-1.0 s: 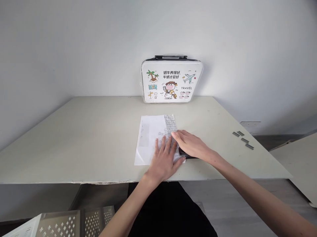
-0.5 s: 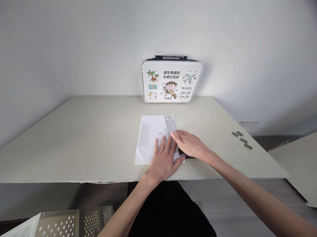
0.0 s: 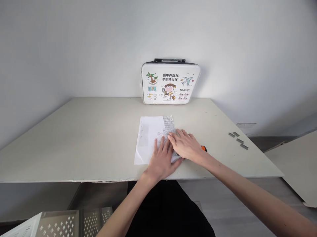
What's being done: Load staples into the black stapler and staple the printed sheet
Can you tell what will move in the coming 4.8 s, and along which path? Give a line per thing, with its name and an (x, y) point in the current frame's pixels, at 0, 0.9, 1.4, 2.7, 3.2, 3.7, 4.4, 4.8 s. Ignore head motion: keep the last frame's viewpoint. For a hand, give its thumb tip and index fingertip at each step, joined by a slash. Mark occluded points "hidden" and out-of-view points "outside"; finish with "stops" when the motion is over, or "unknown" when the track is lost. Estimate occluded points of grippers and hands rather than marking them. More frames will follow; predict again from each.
black stapler: (192, 151) (193, 151) (204, 147) (191, 138) (168, 139) stops
printed paper sheet: (156, 139) (153, 139) (159, 139) (204, 131) stops
left hand: (184, 159)/(178, 138) (169, 160)/(165, 139) (145, 156)/(147, 141) (158, 146)/(159, 137) (150, 143)/(150, 137) (149, 143)/(150, 137) (148, 142)/(148, 137) (147, 142)/(147, 137)
right hand: (171, 138)/(171, 134) (195, 154)/(194, 149) (206, 149)/(204, 146) (193, 141)/(192, 138) (169, 141)/(169, 138) (181, 135)/(173, 136) stops

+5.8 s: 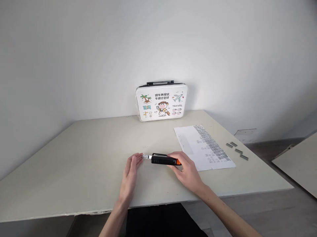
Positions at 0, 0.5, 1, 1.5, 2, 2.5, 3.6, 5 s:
black stapler: (165, 159) (161, 174) (167, 165) (161, 156) (136, 139) (134, 135) stops
single staple strip: hidden (140, 163) hidden hidden hidden (124, 175) hidden (231, 149)
left hand: (135, 157)/(141, 155) (141, 157)/(146, 154) (139, 159)/(141, 158) (147, 165)/(147, 160) (129, 163)/(131, 162) (119, 167)/(125, 159) (126, 163)/(131, 159) (127, 162)/(130, 162)
right hand: (171, 163)/(167, 159) (169, 178)/(158, 181) (178, 170)/(171, 164) (163, 160)/(163, 155) (138, 141)/(139, 138) (130, 152)/(129, 147) (231, 150)/(231, 149) (188, 169)/(192, 180)

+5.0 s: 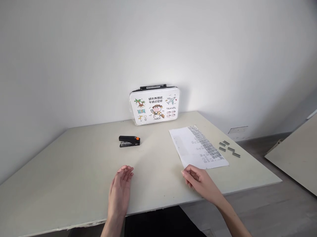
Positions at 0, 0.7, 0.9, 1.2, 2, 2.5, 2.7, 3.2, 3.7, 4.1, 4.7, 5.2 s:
printed paper sheet: (196, 147) (196, 147) (196, 147) (196, 147) (196, 147) (189, 156) (171, 174) (147, 187) (128, 185) stops
bunch of staple strips: (229, 148) (229, 148) (229, 148) (229, 148) (229, 148) (229, 148) (229, 148) (229, 148) (229, 148) (229, 148) (224, 145) (184, 143)
left hand: (123, 169)/(126, 168) (123, 169)/(126, 168) (123, 169)/(126, 168) (123, 168)/(126, 168) (123, 169)/(126, 168) (125, 169)/(128, 169) (138, 172)/(138, 171) (143, 184)/(137, 167) (124, 182)/(118, 164) (119, 179)/(113, 162) (120, 179)/(115, 164) (120, 179)/(117, 165)
right hand: (183, 172)/(188, 182) (183, 171)/(187, 181) (182, 171)/(187, 181) (183, 171)/(186, 181) (195, 165)/(192, 156) (195, 176)/(194, 161) (180, 197)/(178, 176) (170, 213)/(163, 188) (210, 188)/(206, 171) (223, 168)/(234, 155) (215, 144)/(223, 137) (187, 137)/(184, 133)

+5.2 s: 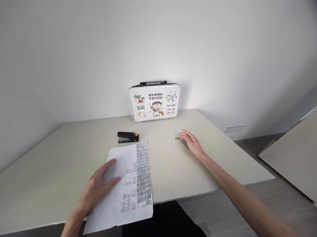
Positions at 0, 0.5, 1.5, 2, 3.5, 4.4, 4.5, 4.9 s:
black stapler: (128, 137) (128, 137) (128, 137) (128, 137) (128, 137) (130, 137) (130, 136) (157, 142)
printed paper sheet: (124, 182) (124, 182) (124, 185) (122, 184) (126, 180) (129, 176) stops
bunch of staple strips: (182, 140) (169, 139) (143, 138) stops
left hand: (117, 175)/(114, 161) (117, 176)/(114, 162) (116, 179)/(116, 167) (108, 172)/(110, 168) (117, 175)/(118, 165) (129, 136)/(128, 134) (128, 135)/(128, 134) (155, 143)/(155, 139)
right hand: (186, 134)/(182, 130) (173, 135)/(170, 135) (147, 123)/(143, 128) (178, 142)/(176, 146) (180, 143)/(177, 146) (180, 141)/(177, 145) (180, 141)/(177, 145) (183, 139)/(179, 141)

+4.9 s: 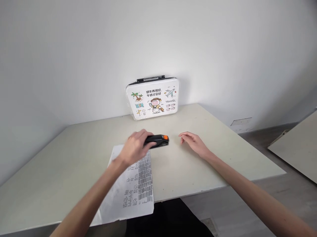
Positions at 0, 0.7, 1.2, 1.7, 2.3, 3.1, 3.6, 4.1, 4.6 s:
black stapler: (156, 141) (184, 152) stops
single staple strip: hidden hidden hidden hidden hidden (153, 139) (155, 144) (156, 148) (165, 155)
left hand: (154, 142)/(153, 137) (185, 153)/(183, 148) (174, 157)/(170, 156) (154, 149)/(151, 147) (139, 134)/(140, 135) (152, 140)/(153, 139) (154, 143)/(160, 143) (156, 144)/(161, 144) (164, 155)/(167, 142)

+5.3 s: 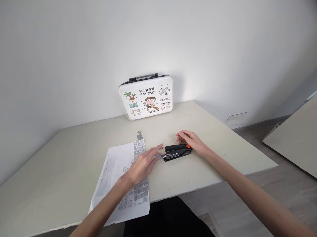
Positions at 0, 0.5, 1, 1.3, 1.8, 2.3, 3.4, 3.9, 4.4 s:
black stapler: (177, 151) (177, 152) (177, 152) (178, 152) (179, 152) (176, 153) (185, 166) (188, 166) (188, 167)
printed paper sheet: (123, 177) (123, 177) (123, 177) (123, 177) (123, 177) (123, 179) (144, 166) (145, 165) (146, 165)
left hand: (160, 159)/(165, 145) (162, 160)/(167, 145) (158, 161)/(158, 158) (167, 159)/(165, 156) (170, 158)/(167, 151) (141, 220)/(138, 178) (175, 191)/(170, 166) (176, 185)/(174, 167) (180, 182)/(177, 166)
right hand: (179, 132)/(178, 138) (178, 132)/(178, 139) (179, 131)/(176, 138) (180, 131)/(175, 139) (179, 131)/(174, 140) (173, 141)/(175, 150) (180, 154)/(185, 164) (183, 153)/(189, 163) (183, 154)/(188, 164)

